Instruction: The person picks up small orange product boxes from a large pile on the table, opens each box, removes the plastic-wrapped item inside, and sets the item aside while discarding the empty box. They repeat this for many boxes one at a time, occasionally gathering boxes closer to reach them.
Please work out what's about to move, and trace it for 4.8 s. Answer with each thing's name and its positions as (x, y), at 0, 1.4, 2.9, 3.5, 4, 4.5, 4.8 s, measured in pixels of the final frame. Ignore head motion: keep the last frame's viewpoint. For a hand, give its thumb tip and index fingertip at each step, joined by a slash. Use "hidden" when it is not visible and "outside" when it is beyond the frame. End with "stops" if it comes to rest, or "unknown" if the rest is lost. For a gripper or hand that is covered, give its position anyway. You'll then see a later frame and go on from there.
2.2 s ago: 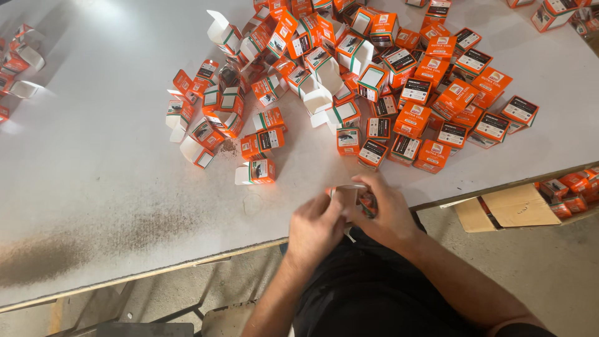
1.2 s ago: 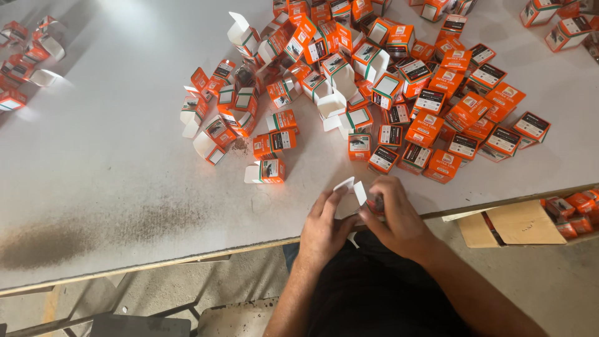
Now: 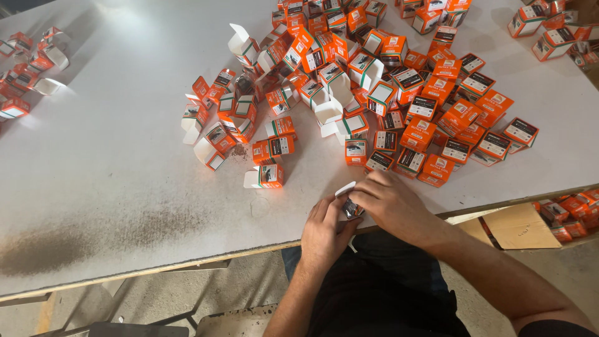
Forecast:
small orange product box: (356, 151) (356, 151) (346, 142) (304, 165) (294, 183) (289, 188) (282, 182)
plastic-wrapped item: (243, 84) (243, 84) (243, 84) (243, 84) (244, 71) (237, 70) (283, 91)
small orange product box: (491, 148) (491, 148) (496, 131) (492, 122) stops
pile of orange product boxes: (426, 101) (426, 101) (428, 65) (398, 55) stops
left hand: (359, 220)/(344, 196) (349, 220)/(333, 209) (403, 143)/(386, 97) (308, 184)/(300, 154) (297, 200)/(285, 172) (298, 204)/(284, 174) (276, 197)/(271, 169)
right hand: (365, 205)/(354, 196) (361, 222)/(353, 206) (407, 126)/(418, 87) (339, 112)/(342, 99) (244, 86)/(251, 54) (241, 84)/(236, 64) (291, 105)/(291, 88)

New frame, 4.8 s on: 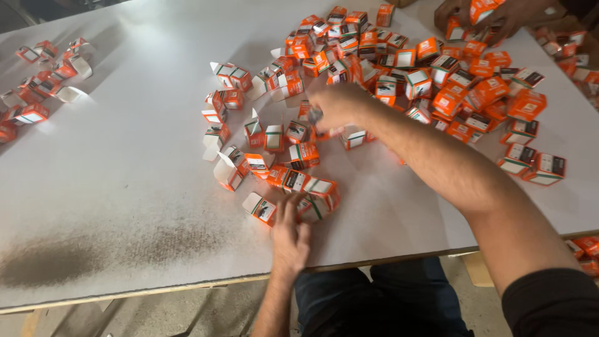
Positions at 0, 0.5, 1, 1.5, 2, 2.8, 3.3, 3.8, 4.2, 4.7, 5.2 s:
small orange product box: (310, 208) (309, 178) (382, 228) (371, 226) (366, 226) (374, 228) (371, 226) (369, 226) (365, 225) (367, 221) (373, 222)
plastic-wrapped item: hidden hidden (406, 222) (398, 223) (414, 227) (396, 227) (386, 226) (379, 229) hidden hidden hidden
plastic-wrapped item: (315, 117) (351, 154) stops
left hand: (304, 223)/(302, 195) (307, 177)/(304, 167) (396, 256)/(377, 226) (360, 235)/(358, 230) (380, 241)/(364, 219) (385, 249)/(373, 212) (384, 252)/(371, 207) (385, 242)/(375, 222) (380, 247)/(369, 228) (377, 244)/(376, 232) (376, 248)/(377, 231)
right hand: (321, 131)/(321, 114) (367, 129)/(367, 130) (385, 224)/(380, 208) (389, 227)/(382, 209) (393, 234)/(407, 208) (423, 224)/(418, 221) (406, 250)/(399, 232) (383, 237)/(385, 228) (380, 232)/(377, 225) (381, 230)/(379, 223) (391, 233)/(377, 222)

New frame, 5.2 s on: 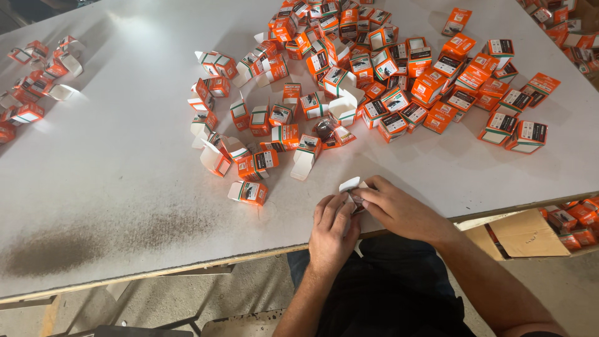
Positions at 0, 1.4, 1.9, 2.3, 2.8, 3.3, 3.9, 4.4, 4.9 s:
small orange product box: (353, 197) (349, 194) (351, 196) (356, 199) (358, 203) (376, 199) (435, 135) stops
plastic-wrapped item: (331, 132) (331, 132) (331, 132) (331, 132) (331, 132) (331, 132) (328, 147) (381, 213) (388, 195)
small orange product box: (250, 193) (250, 193) (250, 193) (250, 193) (250, 193) (250, 193) (252, 192) (315, 204) (352, 202)
left hand: (353, 220)/(352, 202) (352, 216)/(352, 202) (355, 216)/(352, 202) (359, 219)/(355, 206) (357, 218)/(347, 202) (363, 227)/(364, 207) (288, 202)/(263, 185) (327, 209)/(316, 191) (350, 230)/(358, 209)
right hand: (365, 204)/(353, 195) (357, 205)/(355, 195) (360, 213)/(356, 194) (362, 203)/(357, 178) (361, 212)/(357, 199) (385, 214)/(373, 201) (332, 161)/(328, 136) (379, 204)/(361, 193) (368, 204)/(382, 192)

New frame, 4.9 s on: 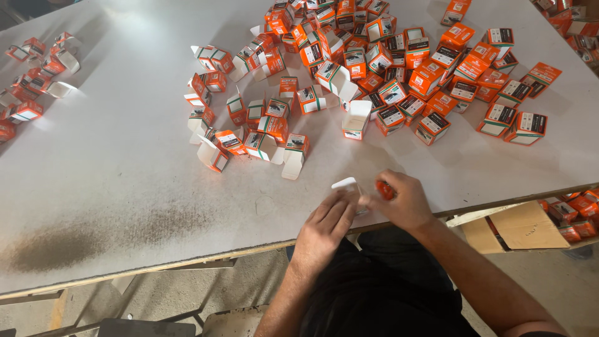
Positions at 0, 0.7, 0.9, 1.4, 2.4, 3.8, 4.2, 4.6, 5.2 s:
plastic-wrapped item: (385, 189) (381, 187) (379, 187) (354, 186) hidden hidden hidden hidden hidden
small orange product box: (348, 197) (349, 194) (353, 190) (346, 188) (349, 190) (357, 192) (359, 199) (359, 195) (416, 145)
left hand: (345, 224)/(353, 203) (358, 219)/(344, 207) (356, 207)/(343, 190) (352, 209)/(339, 174) (353, 208)/(343, 190) (356, 212)/(353, 199) (355, 213)/(342, 199) (359, 212)/(354, 201) (314, 211)/(323, 183)
right hand: (364, 198)/(378, 186) (364, 185)/(363, 180) (370, 186)/(375, 175) (357, 209)/(352, 183) (354, 198)/(350, 186) (364, 195)/(366, 179) (360, 214)/(356, 194) (360, 209)/(358, 197) (415, 163)/(410, 146)

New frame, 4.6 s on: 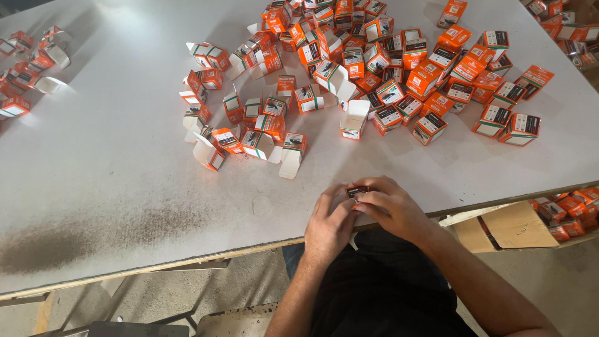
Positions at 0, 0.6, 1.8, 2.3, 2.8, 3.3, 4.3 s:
small orange product box: (358, 194) (415, 144) hidden hidden hidden hidden hidden
small orange product box: (257, 143) (257, 143) (225, 206) (223, 202) (224, 199) (242, 216) (245, 212)
left hand: (358, 212)/(353, 200) (313, 210)/(323, 182) (224, 206)/(218, 205) (227, 200)/(210, 185) (238, 198)/(214, 183) (250, 218)/(226, 205) (239, 202)/(223, 190)
right hand: (359, 208)/(357, 196) (414, 162)/(409, 145) (239, 123)/(247, 112) (245, 69)/(252, 45) (244, 57)/(253, 39) (208, 15)/(215, 11) (305, 25)/(302, 4)

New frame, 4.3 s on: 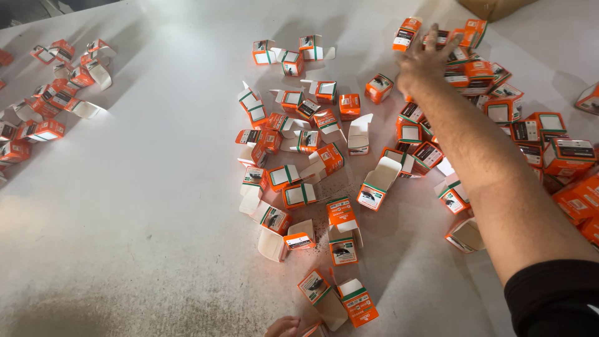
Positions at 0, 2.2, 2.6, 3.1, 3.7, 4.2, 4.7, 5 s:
small orange product box: (314, 331) hidden (315, 331) (289, 302) (289, 302) (289, 302) (289, 302) hidden
pile of orange product boxes: (496, 140) (506, 128) (506, 128) (562, 185) (575, 150) (595, 121) (594, 107) outside
left hand: (305, 310)/(286, 292) (313, 287)/(301, 271) (314, 314)/(300, 299) (529, 336)/(520, 247) (549, 241)/(542, 163) (485, 205)/(508, 179) (469, 206)/(477, 176) (465, 288)/(449, 226)
right hand: (404, 88)/(402, 61) (389, 43)/(404, 29) (352, 102)/(346, 86) outside (598, 260)/outside outside (538, 182)/(578, 130) (530, 164)/(574, 117)

